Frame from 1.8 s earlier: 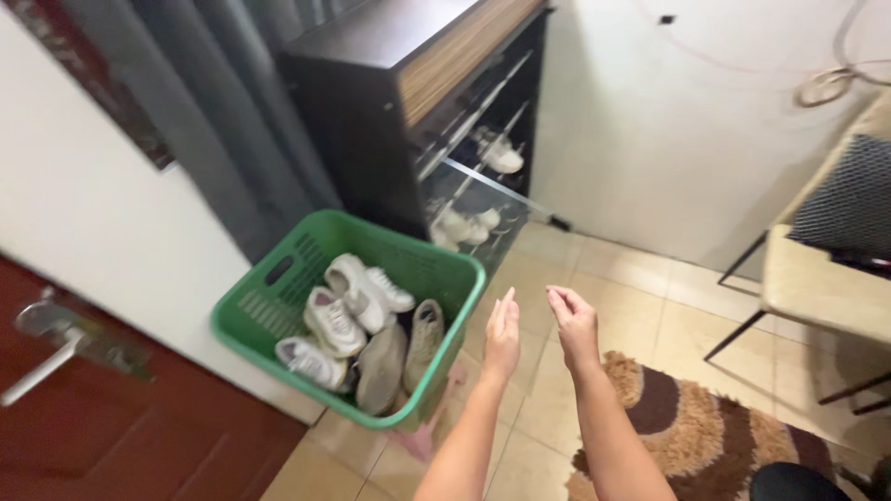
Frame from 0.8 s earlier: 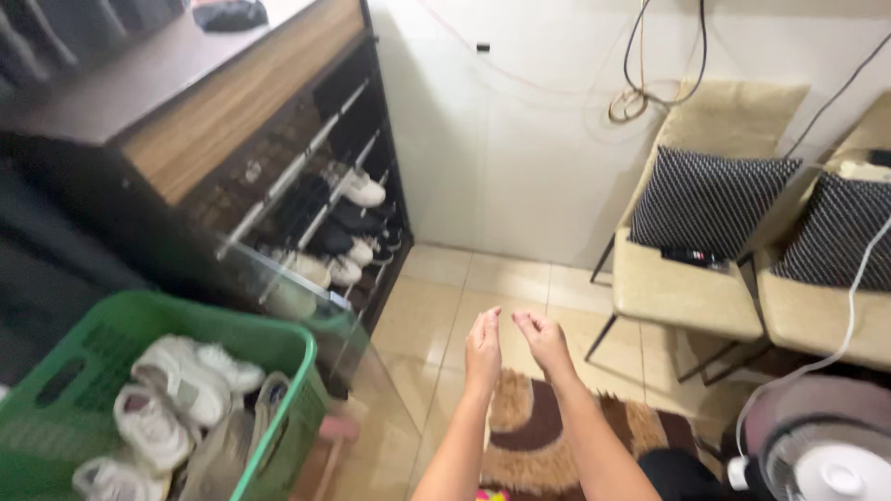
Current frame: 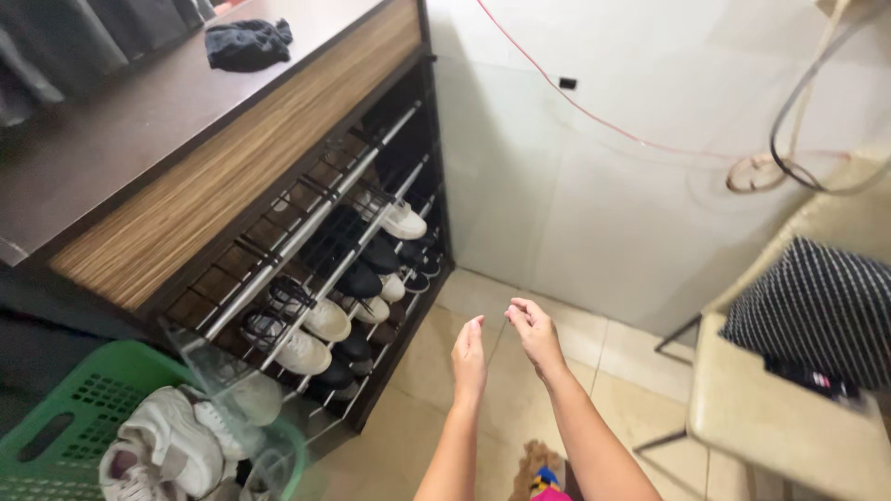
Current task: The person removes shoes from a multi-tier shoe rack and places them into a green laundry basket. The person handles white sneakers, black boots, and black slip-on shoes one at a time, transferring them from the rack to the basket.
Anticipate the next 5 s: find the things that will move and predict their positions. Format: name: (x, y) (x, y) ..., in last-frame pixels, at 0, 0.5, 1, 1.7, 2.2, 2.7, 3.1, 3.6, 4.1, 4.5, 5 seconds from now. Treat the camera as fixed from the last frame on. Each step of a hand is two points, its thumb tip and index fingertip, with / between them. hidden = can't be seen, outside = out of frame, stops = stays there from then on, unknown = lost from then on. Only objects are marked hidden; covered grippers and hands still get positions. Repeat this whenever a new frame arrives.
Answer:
white sneaker with strap: (393, 217) (393, 217) (393, 217) (415, 236) (413, 253) (434, 248) (460, 229) (489, 236) (528, 273) (560, 328) (556, 432)
left hand: (473, 324)/(483, 318) (459, 251)/(462, 249) (427, 227)/(429, 229) (419, 236)/(406, 240) (417, 251)/(419, 257) (439, 247)/(421, 247) (462, 226)/(443, 222) (495, 230)/(463, 228) (537, 274)/(501, 262) (573, 348)/(533, 323) outside/(511, 446)
right hand: (512, 309)/(511, 301) (481, 232)/(479, 230) (440, 206)/(438, 209) (421, 227)/(424, 225) (420, 244)/(422, 250) (441, 230)/(445, 235) (468, 207)/(471, 212) (510, 216)/(511, 222) (561, 261)/(557, 265) (602, 336)/(601, 339) outside/(606, 483)

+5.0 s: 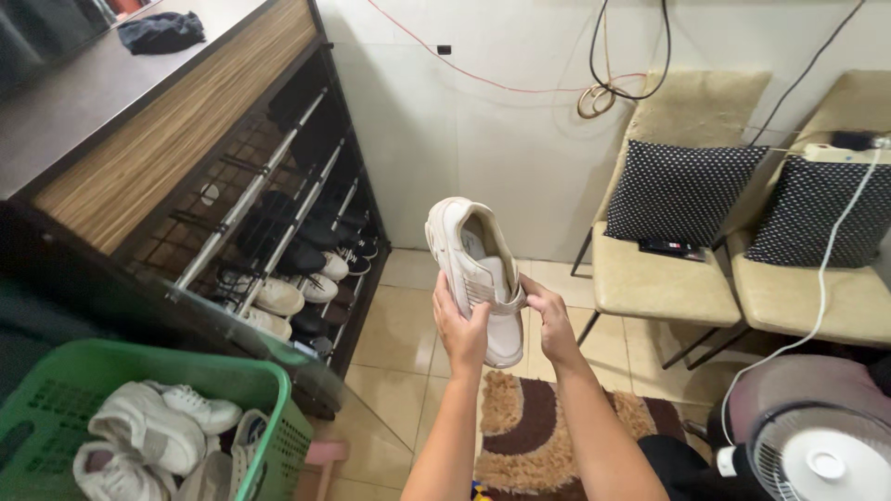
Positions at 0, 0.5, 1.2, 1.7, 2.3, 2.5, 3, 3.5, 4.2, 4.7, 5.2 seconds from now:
white sneaker with strap: (479, 278) (455, 428) outside outside outside outside outside stops
left hand: (484, 303)/(441, 271) (453, 495)/(401, 445) outside outside outside outside outside outside outside (471, 432)/(470, 406) (458, 295)/(459, 282)
right hand: (532, 298)/(511, 273) (491, 478)/(487, 440) outside outside outside outside outside/(77, 493) outside (377, 499)/(371, 487) (505, 390)/(496, 383) (491, 279)/(484, 280)

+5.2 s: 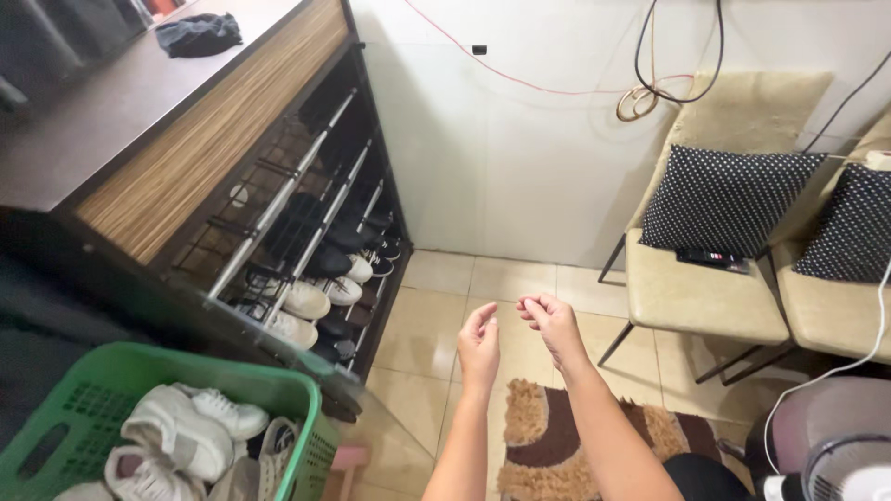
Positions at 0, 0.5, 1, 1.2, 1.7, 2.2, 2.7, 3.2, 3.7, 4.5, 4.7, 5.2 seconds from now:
black lace-up ankle boot: (338, 237) (338, 237) (338, 237) (338, 237) (338, 237) (361, 256) (364, 264) (384, 261) (412, 241) (458, 206) (472, 216) (499, 260)
left hand: (493, 319)/(494, 304) (447, 232)/(444, 223) (403, 219)/(397, 215) (382, 217)/(377, 214) (352, 221)/(349, 220) (349, 237)/(339, 236) (347, 242)/(334, 244) (377, 237)/(358, 243) (407, 221)/(392, 225) (467, 184)/(432, 182) (485, 197)/(447, 192) (511, 262)/(467, 242)
right hand: (528, 301)/(520, 301) (474, 212)/(467, 214) (412, 196)/(407, 201) (389, 197)/(385, 200) (360, 208)/(355, 208) (348, 223)/(348, 217) (344, 230)/(343, 223) (373, 226)/(377, 228) (411, 207)/(417, 212) (475, 179)/(478, 175) (490, 193)/(484, 191) (514, 260)/(513, 250)

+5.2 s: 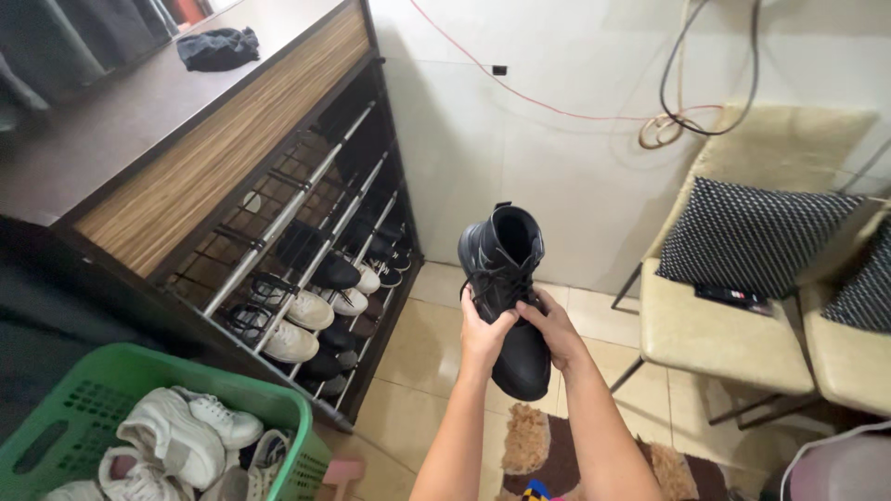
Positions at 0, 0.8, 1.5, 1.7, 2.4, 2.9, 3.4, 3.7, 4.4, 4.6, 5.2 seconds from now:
black lace-up ankle boot: (507, 296) outside outside outside outside outside outside (119, 499) (103, 491) (100, 476) (100, 476)
left hand: (514, 310)/(468, 281) outside/(448, 496) outside outside outside outside outside outside outside outside outside
right hand: (519, 306)/(520, 291) outside/(518, 499) outside outside outside outside outside/(80, 494) outside/(81, 496) (125, 493)/(143, 486) (142, 489)/(155, 484) outside

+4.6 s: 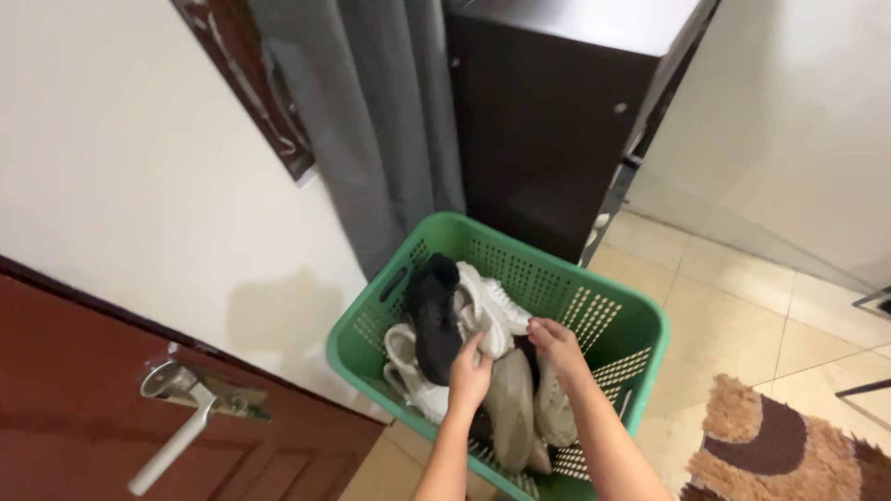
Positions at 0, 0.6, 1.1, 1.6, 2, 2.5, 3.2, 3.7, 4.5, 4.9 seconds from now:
left hand: (489, 353)/(482, 333) (614, 434)/(615, 404) outside outside outside outside outside/(886, 271) (855, 220)/(844, 210) (680, 170)/(671, 165) (646, 161)/(639, 158)
right hand: (535, 324)/(527, 323) (637, 395)/(624, 389) outside outside outside outside outside outside/(876, 190) (709, 141)/(701, 147) (649, 151)/(641, 154)

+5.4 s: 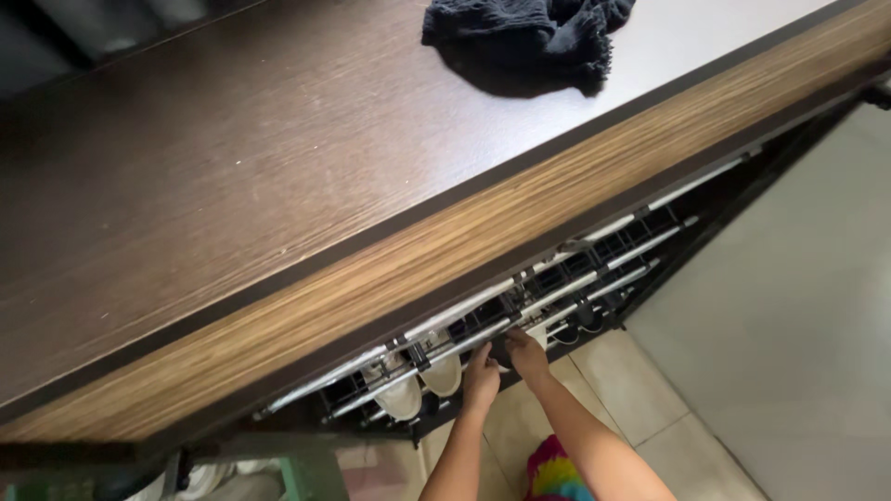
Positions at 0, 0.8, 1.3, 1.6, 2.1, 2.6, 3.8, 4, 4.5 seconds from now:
black lace-up ankle boot: (501, 348) (499, 354) (522, 380) (542, 437) outside outside outside outside outside
left hand: (494, 357)/(489, 339) (497, 346)/(492, 333) (524, 394)/(505, 372) (542, 442)/(520, 414) outside/(514, 460) outside outside outside outside
right hand: (506, 336)/(505, 327) (498, 325)/(499, 321) (534, 366)/(540, 368) (564, 428)/(566, 427) outside outside outside outside outside

